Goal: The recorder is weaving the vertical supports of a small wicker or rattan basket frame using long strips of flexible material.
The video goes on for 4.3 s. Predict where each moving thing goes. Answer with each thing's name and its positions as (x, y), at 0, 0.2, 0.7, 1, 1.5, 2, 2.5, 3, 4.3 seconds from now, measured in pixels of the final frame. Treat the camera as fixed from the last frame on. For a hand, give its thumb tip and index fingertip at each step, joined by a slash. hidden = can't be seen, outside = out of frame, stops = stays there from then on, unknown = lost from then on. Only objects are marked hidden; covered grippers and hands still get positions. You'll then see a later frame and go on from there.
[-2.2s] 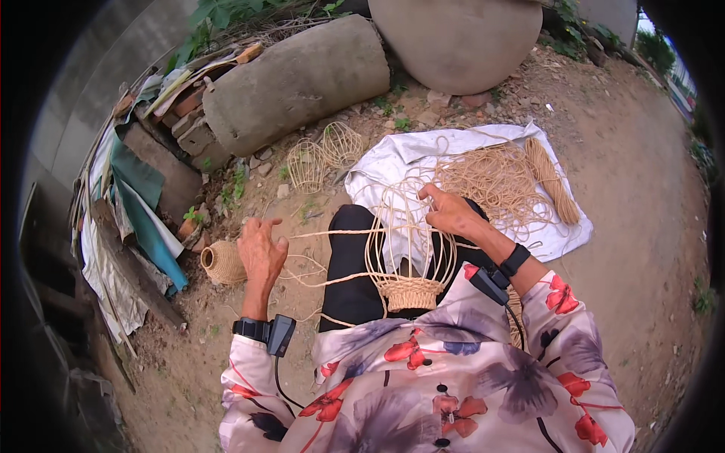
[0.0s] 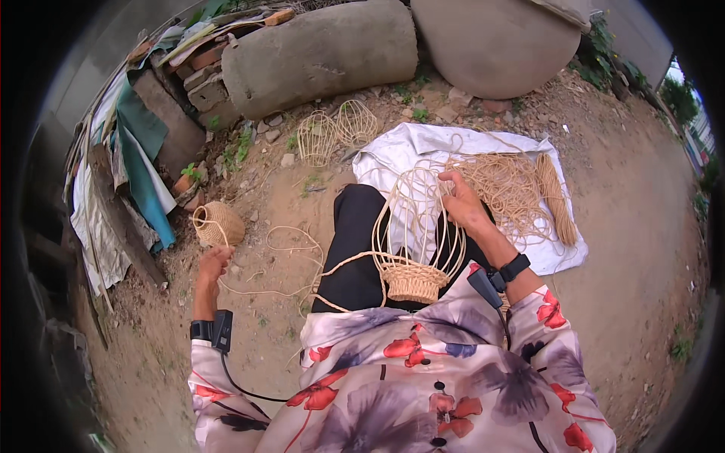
partly woven wicker basket frame: (416, 243) (413, 244) (414, 241) (425, 237) (416, 235) (416, 229) (414, 228) (418, 227) (409, 225)
long tan weaving strand: (278, 291) (332, 247) (365, 207) (383, 211) (385, 207) (404, 213) (377, 228) (285, 248) (371, 228)
left hand: (226, 249)/(230, 251) (329, 219)/(337, 224) (385, 223)/(388, 207) (379, 218)/(379, 208) (385, 230)/(384, 226) (407, 220)/(409, 201) (375, 211)/(375, 197) (179, 233)/(178, 228) (371, 230)/(367, 222)
right hand: (443, 201)/(438, 181) (444, 200)/(442, 180) (452, 202)/(455, 181) (463, 203)/(470, 183) (452, 209)/(458, 188) (435, 217)/(453, 187) (420, 206)/(439, 171) (431, 205)/(448, 175) (421, 199)/(438, 178)

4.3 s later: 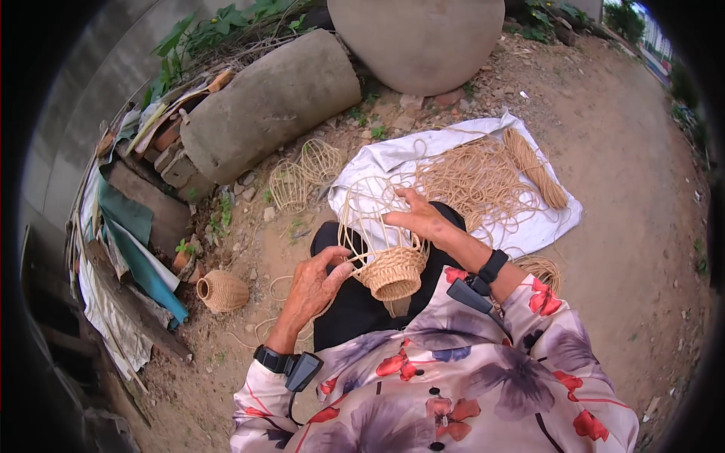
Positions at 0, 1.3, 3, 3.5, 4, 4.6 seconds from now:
long tan weaving strand: (346, 263) (325, 272) (335, 234) (335, 222) (329, 226) (337, 248)
left hand: (346, 265)/(342, 258) (348, 275)/(355, 265) (335, 242)/(340, 239) (352, 237)/(358, 225) (363, 250)/(361, 231) (348, 265)/(345, 251)
right hand: (386, 220)/(401, 193) (394, 220)/(405, 198) (411, 210)/(418, 200) (419, 219)/(424, 208) (403, 205)/(407, 186) (403, 208)/(407, 191)

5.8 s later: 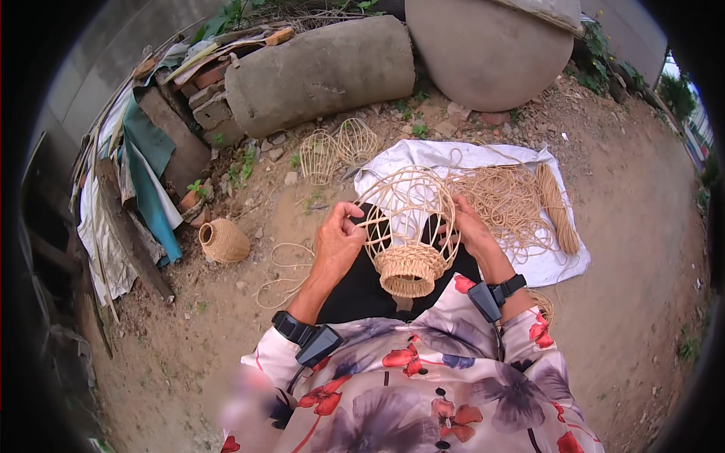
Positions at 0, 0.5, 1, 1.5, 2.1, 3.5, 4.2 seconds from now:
partly woven wicker basket frame: (409, 240) (413, 242) (412, 240) (410, 240) (412, 238) (409, 241) (413, 256)
long tan weaving strand: (365, 223) (374, 230) (343, 233) (315, 236) (332, 242) (361, 220) (357, 254)
left hand: (360, 231)/(357, 217) (377, 239)/(377, 224) (336, 236)/(336, 228) (264, 252)/(260, 251) (271, 265)/(271, 264) (381, 231)/(382, 222) (371, 273)/(374, 271)
right hand: (445, 209)/(444, 198) (444, 212)/(445, 200) (446, 211)/(447, 200) (447, 214)/(446, 199) (448, 212)/(448, 199) (442, 208)/(444, 196) (437, 231)/(445, 212)

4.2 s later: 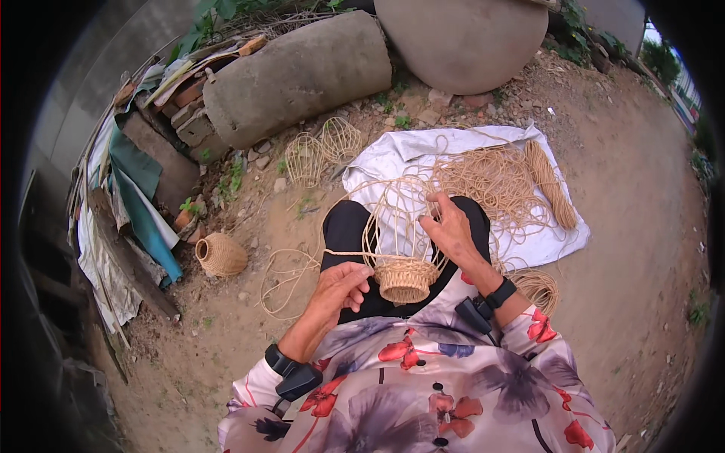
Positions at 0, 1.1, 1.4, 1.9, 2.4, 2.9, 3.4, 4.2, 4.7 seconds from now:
long tan weaving strand: (346, 254) (360, 213) (356, 252) (347, 221) (352, 214) (321, 247) (293, 254) (331, 230) (347, 210)
left hand: (362, 271)/(365, 269) (398, 236)/(396, 217) (345, 254)/(357, 245) (373, 232)/(372, 236) (381, 229)/(372, 214) (296, 265)/(295, 261) (312, 293)/(313, 294) (359, 238)/(353, 244) (372, 226)/(373, 216)
right hand: (425, 221)/(431, 201) (420, 223)/(426, 203) (421, 223)/(426, 203) (427, 224)/(428, 205) (429, 218)/(430, 206) (431, 213)/(432, 201) (437, 211)/(435, 206) (432, 210)/(430, 214) (410, 214)/(419, 195)

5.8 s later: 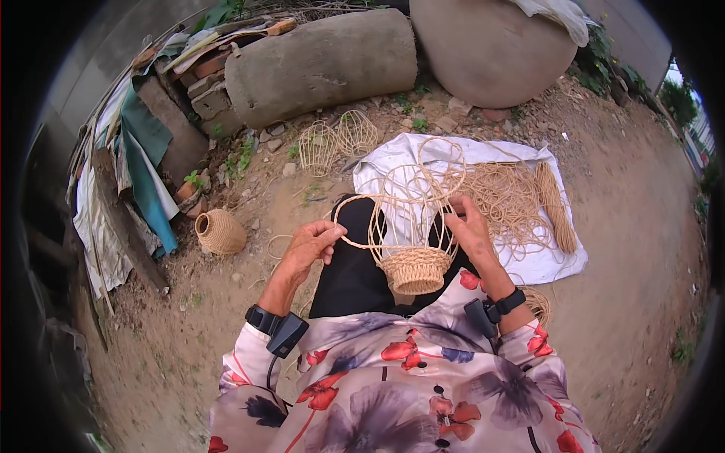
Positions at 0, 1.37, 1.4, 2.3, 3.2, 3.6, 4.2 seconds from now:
partly woven wicker basket frame: (411, 240) (420, 227) (419, 227) (416, 229) (417, 214) stops
long tan weaving strand: (342, 237) (322, 233) (323, 230) (380, 209) (363, 227) (319, 223) (293, 214)
left hand: (340, 228)/(344, 237) (322, 235)/(323, 236) (321, 232)/(323, 233) (391, 205)/(395, 199) (362, 227)/(360, 210) (274, 230)/(269, 232) (244, 251)/(238, 250)
right hand: (447, 218)/(451, 204) (458, 207)/(459, 200) (457, 208)/(458, 201) (439, 226)/(455, 195) (447, 204)/(456, 188) (441, 206)/(454, 190) (449, 199)/(457, 189)

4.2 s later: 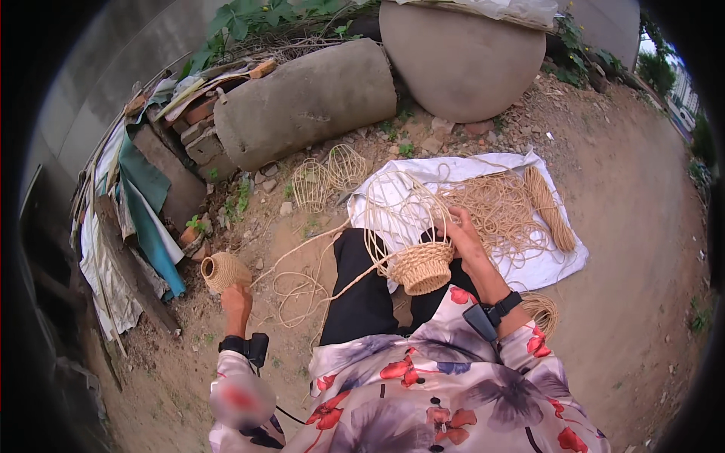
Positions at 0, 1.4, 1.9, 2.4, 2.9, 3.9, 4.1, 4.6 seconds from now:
partly woven wicker basket frame: (412, 238) (414, 238) (404, 250) (405, 251) (404, 252) (410, 258) (413, 259) (429, 256)
long tan weaving strand: (294, 249) (356, 251) (351, 270) (367, 245) (354, 249) (375, 241) (379, 242) (362, 245)
left hand: (251, 288)/(245, 287) (392, 250)/(388, 245) (371, 289)/(367, 267) (379, 249)/(371, 261) (363, 252)/(364, 262) (383, 245)/(377, 225) (367, 243)/(372, 231) (359, 246)/(365, 242)
right hand: (437, 222)/(446, 210) (461, 209)/(464, 196) (429, 223)/(447, 201) (425, 228)/(444, 203) (423, 231)/(441, 206) (443, 224)/(447, 214) (442, 225)/(443, 218) (463, 221)/(457, 216)

